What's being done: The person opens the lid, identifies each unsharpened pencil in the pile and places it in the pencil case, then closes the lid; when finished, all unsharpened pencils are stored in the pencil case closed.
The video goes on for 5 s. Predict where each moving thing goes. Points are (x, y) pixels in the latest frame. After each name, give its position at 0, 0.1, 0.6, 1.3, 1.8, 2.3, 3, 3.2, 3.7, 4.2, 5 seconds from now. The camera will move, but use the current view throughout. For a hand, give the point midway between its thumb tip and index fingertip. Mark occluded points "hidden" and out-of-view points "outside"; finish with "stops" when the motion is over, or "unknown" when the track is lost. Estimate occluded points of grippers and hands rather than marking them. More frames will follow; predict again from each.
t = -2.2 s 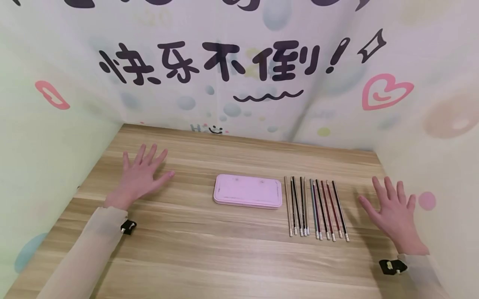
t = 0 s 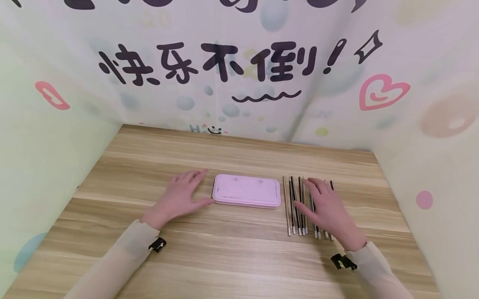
pink pencil case: (246, 191) (246, 191) (246, 191) (246, 191) (247, 190) (247, 191) (247, 190) (247, 190) (247, 190) (247, 189) (248, 179)
left hand: (209, 184) (211, 184) (216, 187) (219, 188) (221, 187) (222, 188) (222, 187) stops
right hand: (298, 191) (295, 191) (277, 191) (254, 195) (249, 196) (246, 192) (248, 192) (249, 191) (249, 190) (254, 192) (276, 156)

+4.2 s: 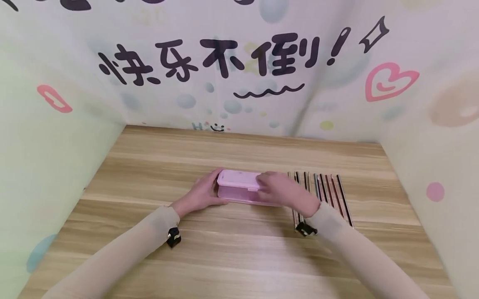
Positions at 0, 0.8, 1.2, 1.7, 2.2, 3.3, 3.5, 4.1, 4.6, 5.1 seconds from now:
pink pencil case: (251, 187) (252, 177) stops
tan unsharpened pencil: (292, 203) (292, 203) (292, 203) (292, 203) (292, 203) (291, 202) (291, 201) (295, 177) (277, 174) (261, 179)
right hand: (258, 189) (280, 152) (275, 156) (277, 153) (292, 179) (291, 198) (291, 197) (295, 183) (278, 177) (260, 182)

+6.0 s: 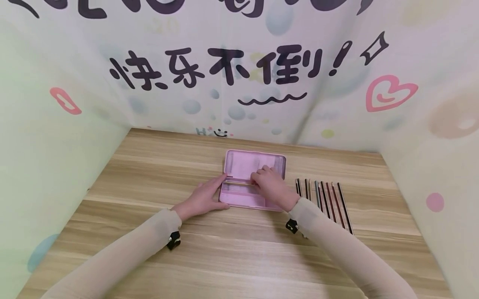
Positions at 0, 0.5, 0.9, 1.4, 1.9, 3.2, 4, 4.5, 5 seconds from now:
black unsharpened pencil: (303, 208) (303, 208) (303, 208) (303, 208) (304, 207) (302, 203) (290, 188) (267, 185) (254, 188)
right hand: (252, 186) (262, 186) (278, 186) (295, 195) (302, 200) (301, 197) (287, 188) (265, 188) (252, 188)

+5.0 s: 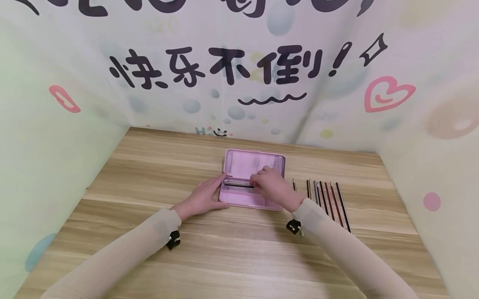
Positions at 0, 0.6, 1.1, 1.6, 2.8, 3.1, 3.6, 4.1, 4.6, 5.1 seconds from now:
black unsharpened pencil: (311, 208) (311, 208) (311, 208) (311, 208) (310, 209) (308, 208) (306, 208) (304, 206) (304, 196) (290, 186)
right hand: (252, 188) (250, 187) (262, 187) (280, 189) (307, 202) (305, 202) (302, 200) (301, 199) (301, 192) (287, 183)

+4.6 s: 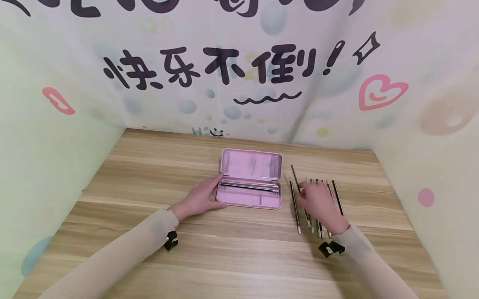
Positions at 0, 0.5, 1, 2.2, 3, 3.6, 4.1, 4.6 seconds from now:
black unsharpened pencil: (300, 194) (286, 185) (262, 179) (249, 191) stops
right hand: (298, 191) (283, 182) (261, 181) (249, 184) (274, 188) (297, 195) (310, 198) (312, 199)

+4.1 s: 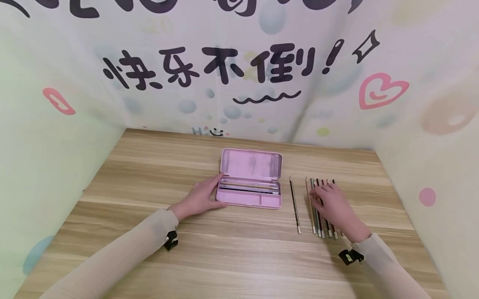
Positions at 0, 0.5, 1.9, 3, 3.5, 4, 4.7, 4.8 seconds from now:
teal unsharpened pencil: (314, 208) (314, 207) (310, 198) (280, 181) (264, 180) (252, 181) (250, 187) (250, 188)
right hand: (309, 198) (312, 199) (307, 193) (279, 181) (263, 182) (248, 181) stops

